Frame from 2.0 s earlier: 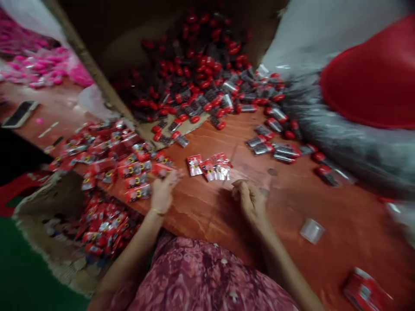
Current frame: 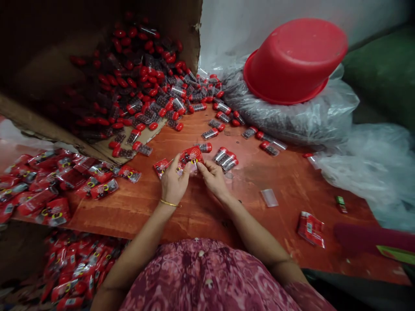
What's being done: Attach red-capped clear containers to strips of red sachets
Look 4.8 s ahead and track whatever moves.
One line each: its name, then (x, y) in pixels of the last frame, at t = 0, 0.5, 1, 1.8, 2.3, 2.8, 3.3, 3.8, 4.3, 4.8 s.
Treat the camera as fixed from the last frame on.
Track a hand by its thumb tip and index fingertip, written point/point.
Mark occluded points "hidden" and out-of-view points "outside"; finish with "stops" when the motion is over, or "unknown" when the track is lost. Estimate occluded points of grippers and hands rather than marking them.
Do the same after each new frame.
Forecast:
red printed sachet: (191, 158) (196, 170) (196, 170) (197, 176) (199, 178) (201, 178) (200, 173) (195, 171) (166, 175) (75, 225)
red-capped clear container: (225, 160) (227, 157) (234, 161) (214, 187) (212, 194) (211, 190) (211, 182) (200, 175) (169, 177) (78, 226)
red-capped clear container: (230, 164) (232, 161) (237, 161) (244, 161) stops
left hand: (191, 164)/(187, 157) (199, 169)/(195, 173) (195, 169)/(192, 174) (201, 174)/(200, 175) (201, 174)/(201, 178) (204, 175)/(203, 178) (211, 181)/(205, 177) (208, 180)/(204, 177) (176, 179)/(177, 181) (183, 171)/(182, 166)
right hand: (197, 162)/(197, 171) (217, 164)/(218, 167) (230, 165)/(230, 163) (216, 191)/(214, 195) (215, 197)/(214, 202) (212, 192)/(211, 197) (209, 184)/(207, 185) (206, 183)/(208, 181) (205, 173)/(206, 171) (212, 171)/(212, 167)

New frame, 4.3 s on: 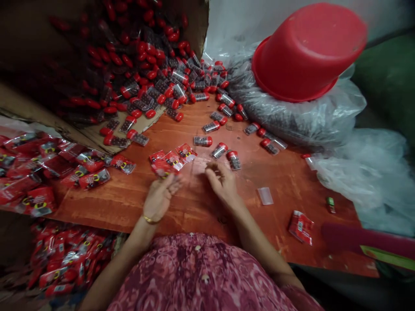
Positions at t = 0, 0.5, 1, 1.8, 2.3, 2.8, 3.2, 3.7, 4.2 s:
red printed sachet: (163, 169) (58, 219) stops
red-capped clear container: (166, 171) (62, 220) stops
red printed sachet: hidden hidden (187, 151) (194, 167) (193, 162) (199, 169) (199, 167) (188, 170) (191, 170)
red-capped clear container: (219, 150) (216, 156) (218, 156) (217, 159) (213, 160) (220, 188) (212, 183) (202, 177) (195, 174)
left hand: (173, 173)/(174, 175) (180, 165)/(180, 159) (191, 155)/(192, 152) (195, 171)/(193, 171) (192, 163)/(187, 167) (196, 168)/(196, 172) (202, 171)/(201, 169) (206, 172)/(201, 170) (201, 171)/(201, 177)
right hand: (204, 168)/(204, 166) (210, 166)/(211, 162) (206, 163)/(205, 160) (204, 170)/(200, 181) (211, 165)/(213, 163) (221, 188)/(221, 184) (214, 185)/(212, 180) (205, 179)/(203, 177) (199, 184)/(202, 181)

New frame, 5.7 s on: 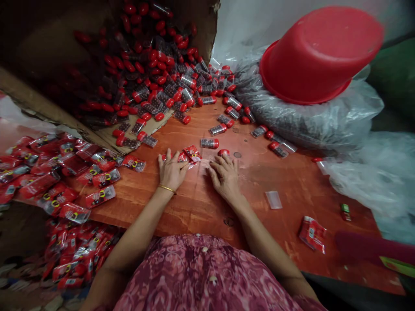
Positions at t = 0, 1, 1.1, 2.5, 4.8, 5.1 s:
red printed sachet: (184, 159) (201, 167) (200, 167) (198, 164) hidden hidden
red-capped clear container: (224, 155) (226, 157) (226, 157) (212, 172) hidden hidden
bunch of red-capped clear containers: hidden hidden hidden (249, 129) (227, 115) (224, 129)
left hand: (189, 166)/(189, 164) (203, 168)/(200, 171) (201, 166)/(198, 169) (207, 166)/(206, 169) unknown
right hand: (211, 169)/(209, 165) (207, 170)/(207, 181) (211, 168)/(209, 179) (210, 174)/(209, 173) (225, 108)/(230, 99) (214, 120)/(218, 113)

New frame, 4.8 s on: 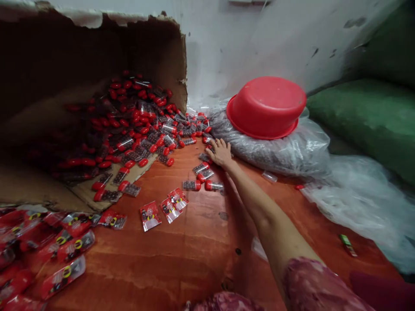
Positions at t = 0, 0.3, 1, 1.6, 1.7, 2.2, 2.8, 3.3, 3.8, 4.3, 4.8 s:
red printed sachet: hidden hidden (179, 201) (183, 202) (185, 202) (183, 202) (182, 208) (184, 214) (183, 216) (184, 225) (185, 231)
red-capped clear container: hidden hidden hidden hidden hidden hidden (214, 207) (214, 207) (214, 204) (205, 255) (199, 251)
red-capped clear container: hidden hidden (226, 211) (229, 203) (230, 204) (228, 207) stops
bunch of red-capped clear containers: (209, 155) (208, 169) (211, 181) (214, 177) stops
right hand: (206, 150)/(210, 142) (197, 162)/(200, 154) (197, 202)/(190, 196) (198, 198)/(198, 190) (198, 199)/(197, 191) (199, 203)/(197, 199) (191, 204)/(192, 212) (192, 213)/(196, 225) (219, 202)/(214, 192) (215, 243)/(212, 245) (206, 235)/(205, 240)

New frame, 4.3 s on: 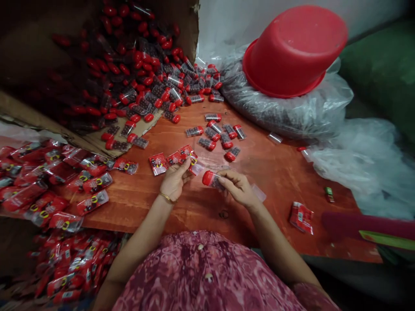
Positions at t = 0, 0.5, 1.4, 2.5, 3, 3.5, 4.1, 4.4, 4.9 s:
red printed sachet: (193, 162) (194, 165) (184, 164) (68, 195) stops
red-capped clear container: (213, 180) (207, 176) (193, 168) (71, 198) stops
red printed sachet: hidden hidden hidden (177, 160) (185, 155) (193, 162) (190, 161) (190, 164) (193, 170)
red-capped clear container: (232, 154) (232, 154) (232, 154) (215, 161) (217, 160) (217, 160) (217, 162) (216, 178) (211, 179)
left hand: (193, 157)/(190, 164) (201, 166)/(196, 164) (198, 164)/(198, 165) (180, 161)/(180, 161) (183, 159)/(183, 153) (194, 166)/(191, 167) (188, 161)/(184, 166) (188, 162)/(184, 170) (191, 167)/(188, 175)
right hand: (219, 178)/(216, 183) (212, 172)/(209, 179) (199, 172)/(200, 171) (212, 160)/(216, 155) (186, 163)/(184, 167) (195, 167)/(197, 179) (218, 168)/(219, 161) (217, 181)/(215, 176) (210, 183)/(211, 182)

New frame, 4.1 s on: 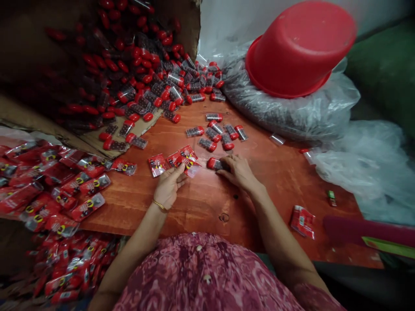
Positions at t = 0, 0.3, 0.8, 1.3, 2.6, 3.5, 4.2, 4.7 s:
red printed sachet: (190, 164) (190, 169) (193, 175) (190, 166) (107, 186) stops
red-capped clear container: (217, 164) (217, 182) (212, 184) (205, 175) (108, 185) stops
red printed sachet: hidden hidden hidden hidden (175, 161) (185, 155) (191, 163) (190, 162)
red-capped clear container: (207, 144) (207, 144) (207, 144) (207, 144) (212, 161) (219, 160) stops
left hand: (188, 163)/(183, 168) (188, 165)/(184, 172) (190, 169)/(188, 178) (203, 171)/(200, 172) (177, 166)/(175, 160) (184, 165)/(185, 157) (188, 168)/(190, 175) (191, 162)/(186, 168)
right hand: (219, 169)/(219, 162) (217, 184)/(215, 179) (210, 187)/(212, 185) (203, 178)/(203, 175) (220, 164)/(209, 158) (188, 163)/(190, 159) (200, 164)/(197, 169) (211, 161)/(216, 157)

